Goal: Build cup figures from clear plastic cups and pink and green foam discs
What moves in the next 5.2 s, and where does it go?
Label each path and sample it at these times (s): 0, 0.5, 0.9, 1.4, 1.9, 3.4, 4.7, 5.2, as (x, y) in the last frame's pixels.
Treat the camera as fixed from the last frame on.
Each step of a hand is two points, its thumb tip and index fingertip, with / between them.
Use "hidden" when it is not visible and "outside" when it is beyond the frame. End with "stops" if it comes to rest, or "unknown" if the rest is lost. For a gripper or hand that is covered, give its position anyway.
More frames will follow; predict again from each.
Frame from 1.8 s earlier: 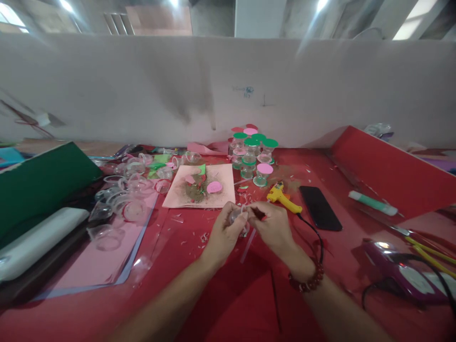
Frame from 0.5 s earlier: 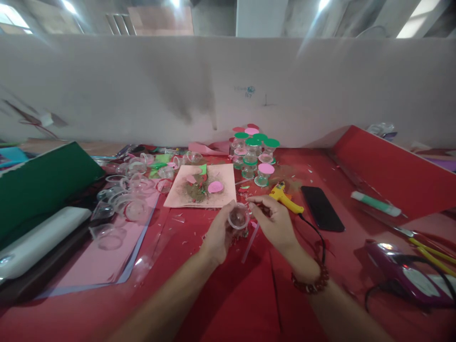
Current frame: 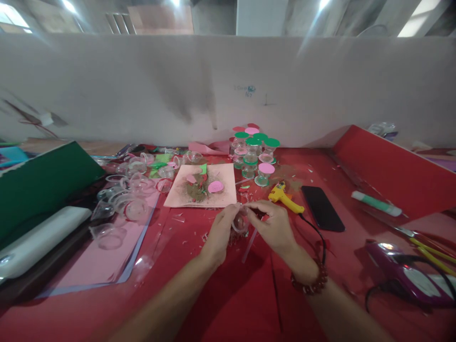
small clear plastic cup: (241, 220) (242, 220) (243, 219) (241, 220) (239, 219) (240, 210) (242, 214) (243, 215)
left hand: (239, 204)/(244, 216) (244, 207)/(244, 220) (242, 208)/(246, 216) (239, 203)/(247, 210) (237, 202)/(244, 210) (241, 205)/(243, 201) (246, 210)/(246, 208) (247, 210)/(247, 209)

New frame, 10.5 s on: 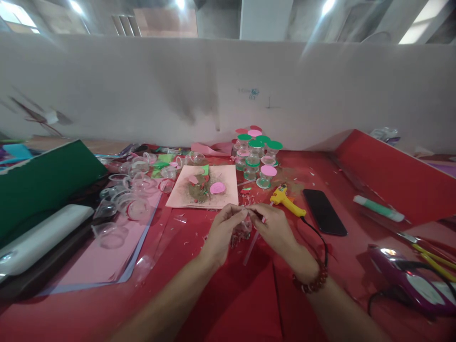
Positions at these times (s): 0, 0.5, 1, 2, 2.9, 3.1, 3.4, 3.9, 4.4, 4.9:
left hand: (248, 212)/(245, 215) (248, 212)/(245, 217) (249, 211)/(245, 213) (249, 211)/(246, 216) (249, 213)/(246, 213) (250, 213)/(248, 210) (243, 207)/(244, 207) (244, 210)/(244, 204) (248, 209)/(252, 210) (255, 217)/(255, 212)
right hand: (250, 213)/(244, 213) (251, 214)/(247, 217) (250, 214)/(244, 210) (250, 215)/(245, 216) (253, 211)/(247, 213) (255, 206)/(251, 209) (256, 205)/(253, 209) (258, 203)/(255, 203) (252, 208)/(247, 208) (252, 210)/(246, 209)

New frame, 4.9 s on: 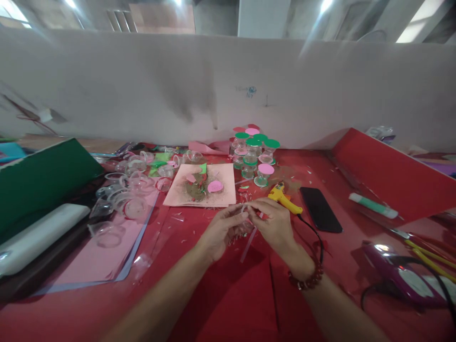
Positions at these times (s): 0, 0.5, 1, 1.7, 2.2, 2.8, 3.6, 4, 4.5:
left hand: (251, 215)/(252, 209) (258, 223)/(254, 203) (252, 216)/(247, 207) (252, 215)/(244, 212) (252, 216)/(245, 212) (240, 206)/(238, 204) (244, 210)/(241, 207) (248, 213)/(244, 208) (252, 215)/(246, 210)
right hand: (249, 208)/(243, 207) (261, 198)/(257, 199) (249, 205)/(244, 202) (250, 206)/(245, 209) (250, 206)/(246, 208) (256, 199)/(255, 204) (249, 206)/(245, 201) (249, 206)/(244, 205) (251, 207)/(247, 208)

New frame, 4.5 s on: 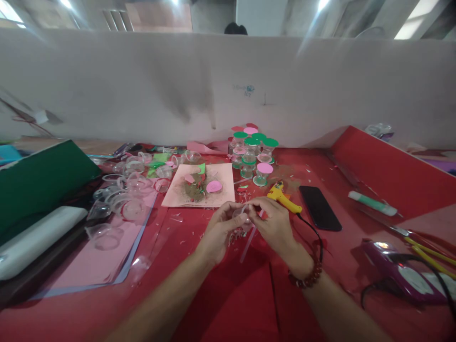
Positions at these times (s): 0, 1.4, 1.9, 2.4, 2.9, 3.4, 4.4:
left hand: (250, 215)/(245, 210) (249, 214)/(244, 210) (252, 217)/(244, 211) (256, 225)/(247, 209) (254, 224)/(247, 211) (248, 210)/(250, 211) (252, 217)/(250, 212)

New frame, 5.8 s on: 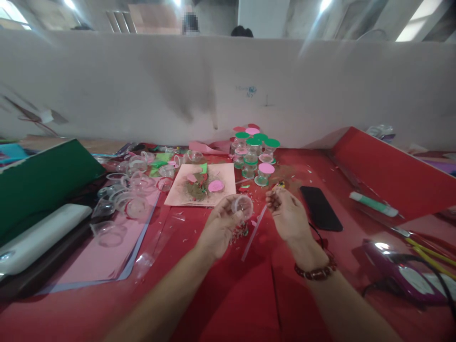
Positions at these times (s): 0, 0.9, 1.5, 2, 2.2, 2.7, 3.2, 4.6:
left hand: (246, 213)/(241, 199) (251, 215)/(247, 205) (253, 214)/(246, 210) (256, 218)/(249, 211) (252, 215)/(247, 209) stops
right hand: (275, 189)/(273, 192) (251, 205)/(245, 201) (251, 209)/(244, 206) (254, 207)/(248, 207) (249, 207)/(244, 205) (247, 209)/(243, 209) (253, 206)/(247, 207) (251, 206)/(245, 205)

